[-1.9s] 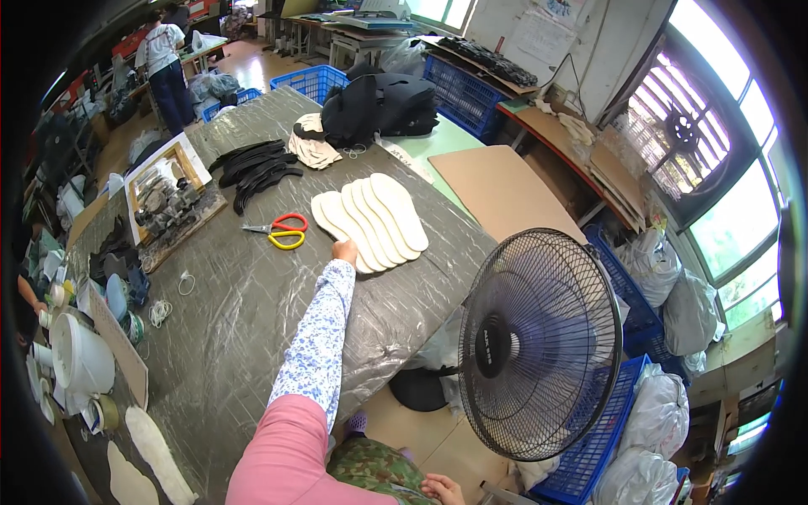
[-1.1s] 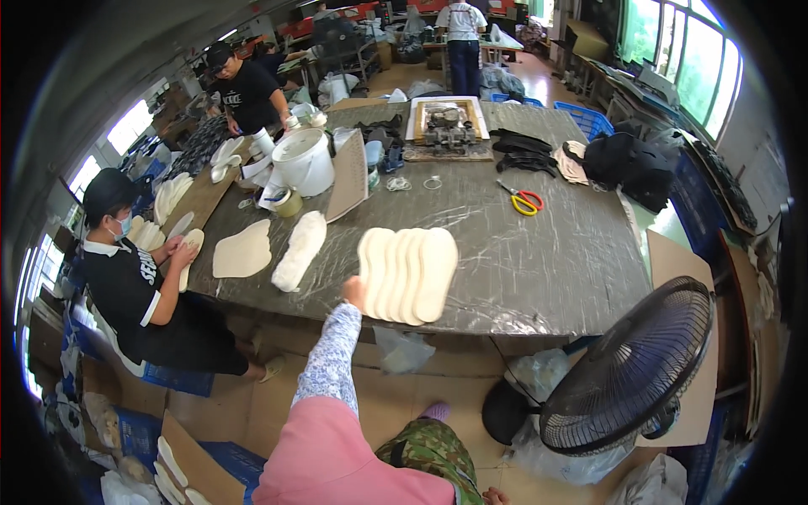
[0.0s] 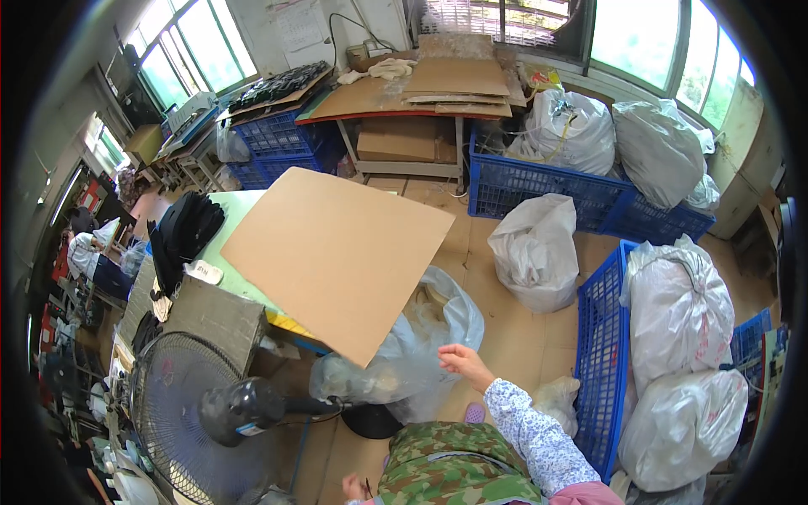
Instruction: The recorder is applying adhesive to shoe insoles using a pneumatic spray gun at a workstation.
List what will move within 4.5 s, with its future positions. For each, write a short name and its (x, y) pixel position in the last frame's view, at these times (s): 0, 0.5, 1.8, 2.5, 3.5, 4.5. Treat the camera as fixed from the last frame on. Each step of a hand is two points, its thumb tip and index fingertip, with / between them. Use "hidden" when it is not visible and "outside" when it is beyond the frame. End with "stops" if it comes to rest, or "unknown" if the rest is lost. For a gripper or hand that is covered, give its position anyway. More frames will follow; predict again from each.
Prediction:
large smooth cardboard sheet: (338, 256) (338, 256) (338, 256) (330, 243) (320, 153) (326, 123)
left hand: (348, 464)/(348, 461) (417, 353)/(425, 350) (425, 69)/(418, 68) (444, 277)/(442, 276) (274, 230)/(274, 236) (334, 135)/(336, 135)
right hand: (445, 353)/(441, 349) (655, 154)/(653, 124) (482, 29)/(481, 29) (322, 188)/(321, 197) (369, 130)/(367, 135) (404, 99)/(405, 104)

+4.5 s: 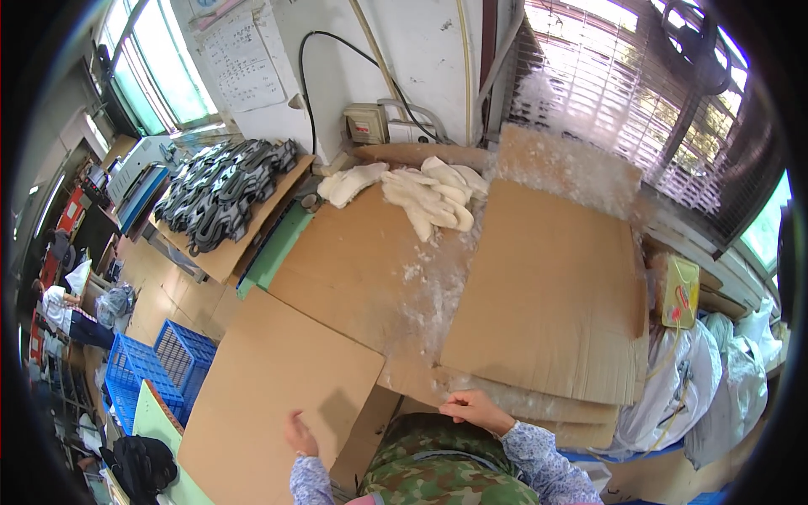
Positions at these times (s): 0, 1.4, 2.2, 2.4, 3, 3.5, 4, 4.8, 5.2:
large smooth cardboard sheet: (278, 398) (335, 389) stops
creased corrugated cardboard sheet: (543, 293) (567, 307) (579, 294) (575, 300) (562, 304) (568, 260) (582, 268) (566, 322) (565, 328)
left hand: (297, 418)/(300, 413) (454, 380)/(463, 364) (481, 333)/(509, 324) (507, 289)/(527, 284) (484, 420)/(505, 415) (485, 411)/(509, 403) (488, 411)/(507, 403) (460, 428)/(478, 425) (442, 353)/(443, 337)
right hand: (442, 413)/(442, 416) (584, 372)/(596, 356) (611, 371)/(607, 353) (642, 342)/(638, 330) (555, 384)/(549, 362) (605, 305)/(595, 297) (646, 315)/(635, 298) (549, 418)/(549, 392) (550, 416)/(554, 392)

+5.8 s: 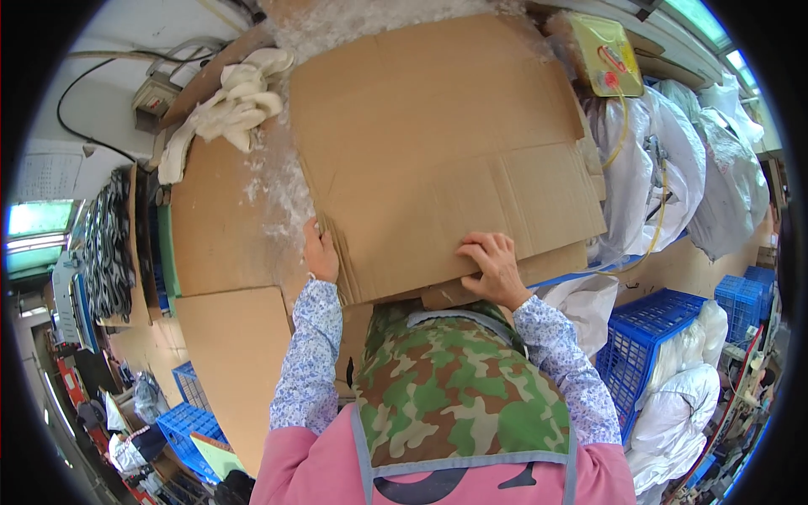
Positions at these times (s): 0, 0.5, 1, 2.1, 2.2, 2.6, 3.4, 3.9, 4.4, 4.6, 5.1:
creased corrugated cardboard sheet: (442, 158) (432, 152) (422, 145) (432, 140) stops
white fleece insole: hidden hidden hidden hidden hidden hidden hidden hidden hidden (188, 118) (187, 141)
white fleece insole: hidden hidden hidden hidden hidden hidden hidden hidden hidden (198, 123) (197, 145)
left hand: (323, 234)/(314, 217) (307, 166)/(287, 147) (307, 125)/(304, 104) (457, 249)/(454, 209) (457, 247)/(454, 207) (375, 199)/(360, 170) (219, 151)/(212, 138) (222, 123)/(219, 95) (202, 136)/(205, 113) (210, 149)/(211, 126) (216, 177)/(210, 155)
right hand: (469, 272)/(464, 253) (437, 159)/(448, 119) (419, 102)/(437, 70) (469, 198)/(480, 159) (469, 196)/(480, 157) (522, 196)/(542, 165) (493, 192)/(502, 164) (470, 201)/(471, 163) (457, 194)/(457, 155) (389, 168)/(384, 135) (219, 157)/(206, 147)

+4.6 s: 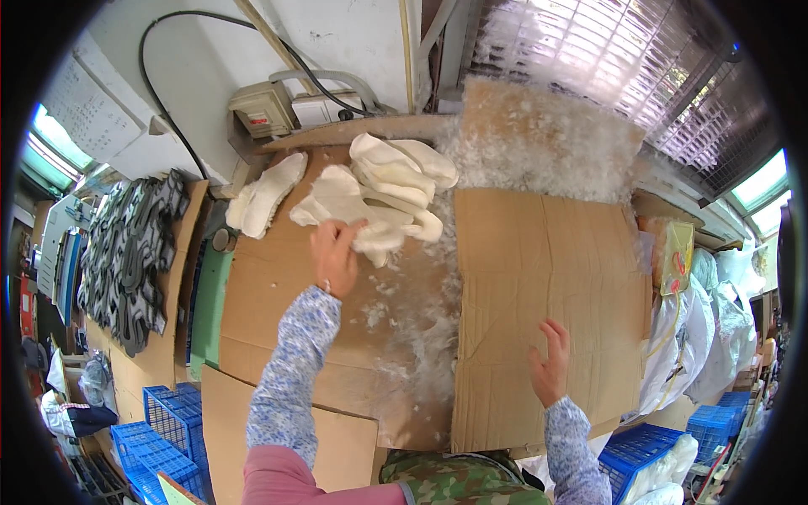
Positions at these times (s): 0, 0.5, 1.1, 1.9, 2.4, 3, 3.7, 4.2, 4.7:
white fleece insole: (336, 196) (334, 225) (439, 87) (371, 283) (486, 357) (531, 360) (527, 345) (544, 352) (544, 352)
white fleece insole: (341, 207) (334, 239) (440, 98) (364, 351) (529, 428) (542, 392) (503, 403) (523, 438) (550, 400)
left hand: (345, 249)/(362, 224) (341, 285)/(348, 259) (290, 277)/(294, 264) (273, 316)/(217, 212) (439, 409)/(474, 323) (480, 422)/(492, 382) (444, 422)/(436, 400) (499, 434)/(486, 382) (483, 417)/(478, 390)
right hand: (534, 352)/(542, 324) (371, 277)/(358, 255) (467, 75)/(461, 63) (347, 261)/(321, 226) (573, 388)/(550, 381) (603, 335)/(604, 339) (575, 344)/(578, 336) (528, 430)/(543, 399) (593, 395)/(607, 387)

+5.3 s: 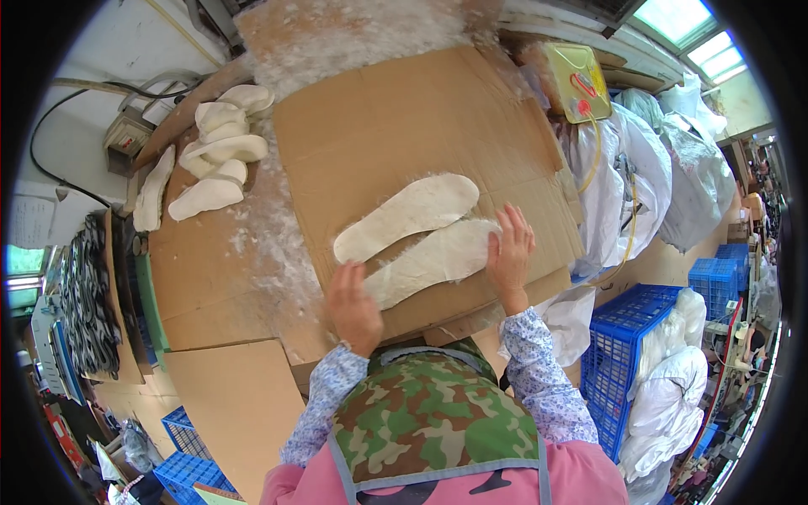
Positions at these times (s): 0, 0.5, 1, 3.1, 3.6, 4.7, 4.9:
metal spray gun with hose: hidden hidden hidden (529, 379) (477, 403) (480, 386) (503, 384)
left hand: (370, 294)/(360, 263) (401, 285)/(393, 250) (305, 230)/(308, 202) (542, 347)/(556, 340) (483, 393)/(481, 381) (477, 362)/(478, 358) (497, 363)/(498, 359)
right hand: (490, 234)/(499, 209) (460, 237)/(470, 201) (459, 191)/(465, 183) (540, 385)/(553, 379) (495, 407)/(508, 402) (488, 390)/(507, 363) (513, 384)/(533, 347)

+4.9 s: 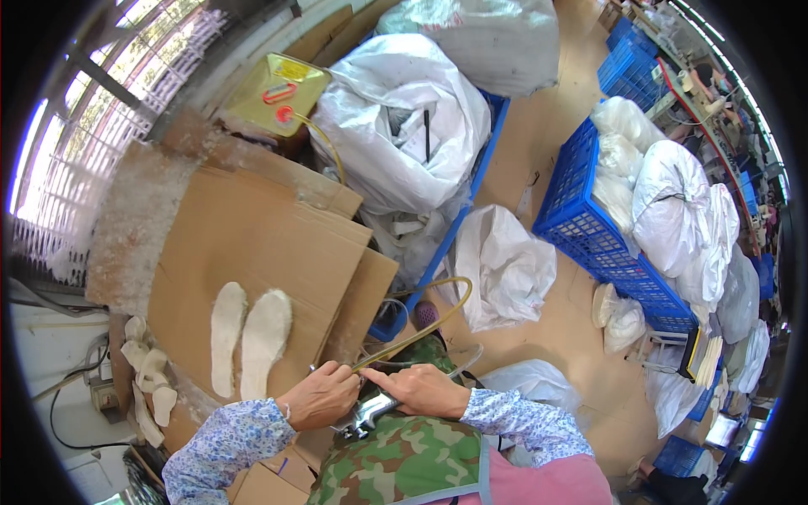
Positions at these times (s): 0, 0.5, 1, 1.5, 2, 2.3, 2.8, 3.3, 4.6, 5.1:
metal spray gun with hose: (366, 412) (408, 338) (409, 344) (410, 335) (409, 340) (411, 336) (413, 337) (425, 324) (378, 327) (379, 344)
left hand: (342, 400)/(342, 395) (395, 317)/(392, 314) (433, 247)/(427, 248) (424, 256)/(421, 250) (426, 247)/(425, 240) (429, 248)/(428, 239) (435, 245)/(434, 240) (414, 238)/(409, 239) (411, 328)/(405, 317) (408, 340)/(406, 329)
right hand: (392, 400)/(366, 364) (428, 343)/(400, 311) (438, 333)/(410, 303) (442, 325)/(413, 294) (439, 332)/(409, 297) (440, 330)/(409, 292) (442, 325)/(410, 293) (459, 315)/(423, 283) (424, 328)/(396, 290) (425, 141)/(434, 145)

